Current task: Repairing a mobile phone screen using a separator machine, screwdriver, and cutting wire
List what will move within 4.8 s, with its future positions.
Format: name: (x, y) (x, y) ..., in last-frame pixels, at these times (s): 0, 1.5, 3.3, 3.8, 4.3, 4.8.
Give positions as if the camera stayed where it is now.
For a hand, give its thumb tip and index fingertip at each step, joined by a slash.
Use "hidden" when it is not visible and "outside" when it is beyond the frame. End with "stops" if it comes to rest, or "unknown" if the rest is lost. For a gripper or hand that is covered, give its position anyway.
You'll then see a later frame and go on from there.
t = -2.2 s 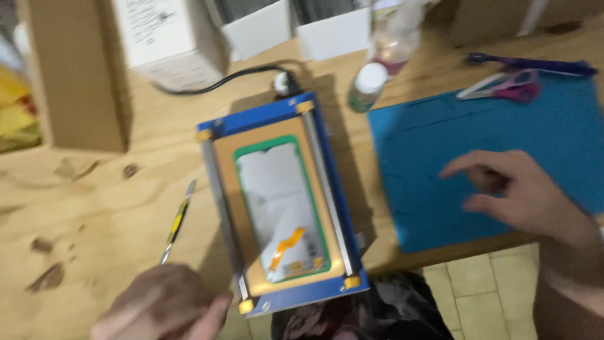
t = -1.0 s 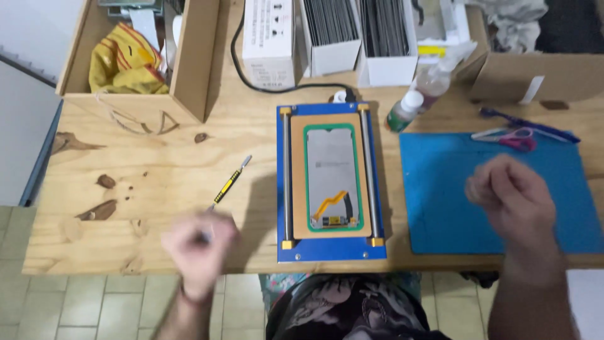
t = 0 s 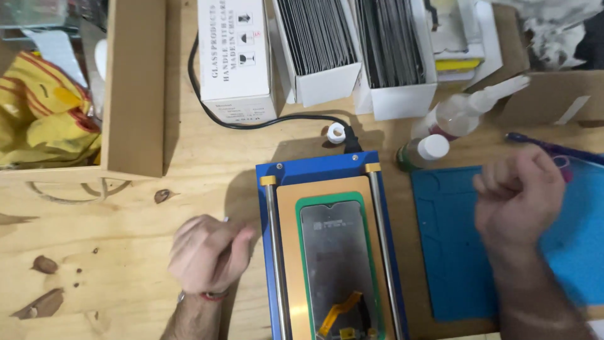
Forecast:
small spool of cutting wire: hidden hidden hidden (165, 331) (167, 235) (175, 239)
thin metal rod wire handle: hidden hidden (466, 255) (477, 234) (489, 211) hidden
left hand: (252, 227)/(242, 226) (345, 313)/outside unknown
right hand: (514, 154)/(520, 183) (509, 286)/(492, 273) (465, 264)/(460, 252) (531, 215)/(517, 216) (478, 184)/(476, 189) (498, 217)/(501, 233)

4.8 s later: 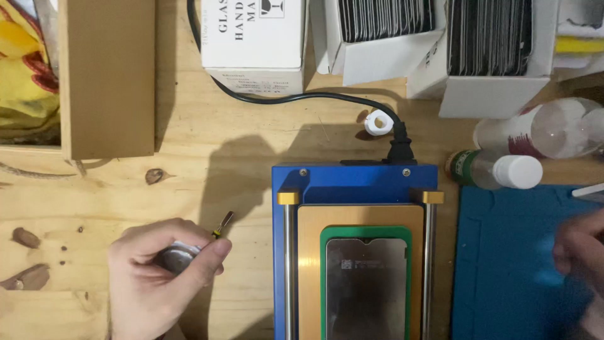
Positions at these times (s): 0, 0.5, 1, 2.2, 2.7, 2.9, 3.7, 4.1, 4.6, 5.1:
small spool of cutting wire: (177, 258) (183, 253) (199, 254) (198, 259) (197, 255) (195, 255) (200, 251) (217, 251) (228, 254) (237, 260)
left hand: (228, 242)/(217, 264) (231, 239)/(220, 258) (244, 245)/(226, 267) (225, 256)/(210, 267) (222, 251)/(210, 260) (220, 252)/(211, 259) (229, 245)/(218, 258) (250, 239)/(240, 258) (269, 243)/(256, 259) (261, 247)/(262, 264)

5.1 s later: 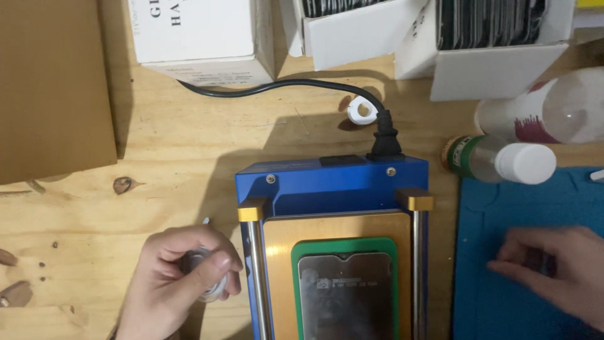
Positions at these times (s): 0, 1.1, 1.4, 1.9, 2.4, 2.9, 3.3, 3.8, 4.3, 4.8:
small spool of cutting wire: (205, 274) (210, 325) (214, 334) outside (181, 334) (210, 336) (211, 324) (217, 306) (226, 298) (228, 298)
thin metal rod wire handle: hidden hidden hidden hidden hidden (463, 267) (460, 285) (464, 310) (474, 316) hidden
left hand: (230, 258)/(236, 274) (226, 297)/(230, 313) (227, 313)/(232, 327) (189, 329)/(212, 331) (171, 330)/(172, 316) (197, 313)/(218, 315) (203, 301)/(219, 317) (220, 290)/(226, 290) (223, 269)/(236, 281) (223, 270)/(237, 283)
right hand: (493, 267)/(503, 275) (469, 231)/(466, 223) (456, 226)/(452, 221) (446, 221)/(444, 223) (463, 233)/(450, 227) (458, 241)/(456, 242) (455, 261)/(450, 263) (458, 283)/(455, 291) (471, 289)/(463, 294) outside/(528, 338)

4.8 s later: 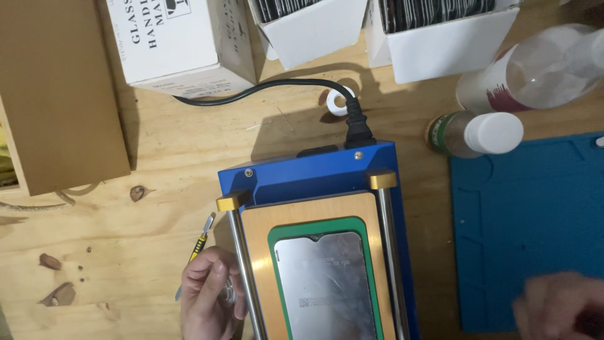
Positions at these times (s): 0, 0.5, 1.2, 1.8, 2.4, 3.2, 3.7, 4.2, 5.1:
small spool of cutting wire: (226, 288) (229, 285) (226, 287) (223, 287) (224, 308) hidden hidden outside (202, 307)
left hand: (220, 263)/(236, 275) (224, 261)/(237, 276) (220, 263)/(229, 270) (215, 266)/(232, 272) (224, 279)/(235, 297) (253, 326)/outside unknown

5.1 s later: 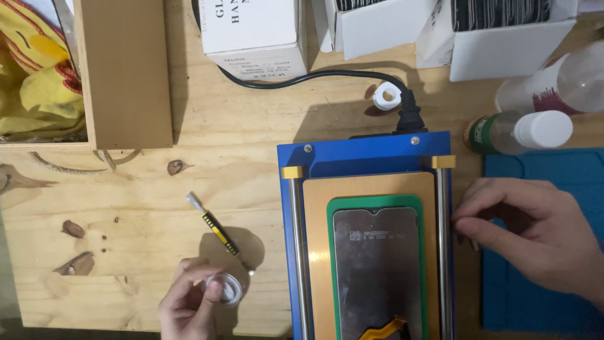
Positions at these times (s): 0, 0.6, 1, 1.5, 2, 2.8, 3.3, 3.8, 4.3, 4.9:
small spool of cutting wire: (225, 289) (227, 285) (224, 283) (229, 282) (233, 281) (241, 280) (248, 276) (251, 257) (261, 253) (249, 258)
thin metal rod wire handle: (474, 243) (474, 256) (478, 260) (483, 263) (487, 266) (496, 263) (517, 252) (532, 259) (541, 278) (550, 262)
left hand: (217, 283)/(215, 269) (216, 265)/(233, 268) (214, 261)/(230, 267) (219, 261)/(233, 266) (224, 259)/(239, 264) (232, 256)/(247, 263) (240, 252)/(252, 263) (257, 246)/(260, 247) (266, 231)/(273, 244) (255, 232)/(264, 251)
right hand: (461, 224)/(459, 222) (464, 237)/(460, 238) (468, 239)/(463, 242) (473, 242)/(466, 245) (477, 244)/(472, 249) (486, 244)/(481, 246) (502, 233)/(499, 235) (519, 237)/(513, 236) (536, 254)/(524, 251) (544, 241)/(533, 235)

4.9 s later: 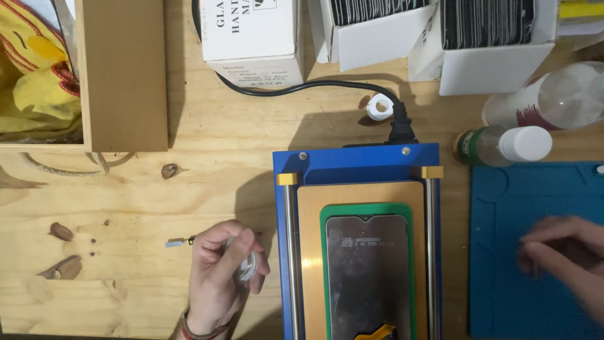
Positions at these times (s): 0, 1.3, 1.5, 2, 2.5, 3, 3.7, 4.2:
small spool of cutting wire: (242, 260) (215, 296) (221, 285) (231, 269) (236, 263) (249, 259) (246, 255) (251, 252)
thin metal rod wire handle: (534, 268) (480, 261) (488, 270) (516, 286) hidden hidden hidden hidden
left hand: (248, 233)/(256, 253) (210, 267)/(224, 280) (216, 256)/(228, 270) (227, 240)/(238, 253) (231, 235)/(241, 248) (241, 229)/(255, 247) (235, 227)/(251, 242) (249, 235)/(263, 237)
right hand: (529, 247)/(519, 242) (465, 236)/(462, 243) (473, 246)/(471, 252) (498, 252)/(493, 258) (486, 298)/(482, 295) (529, 268)/(515, 264) (462, 306)/(459, 302) (467, 309)/(463, 305)

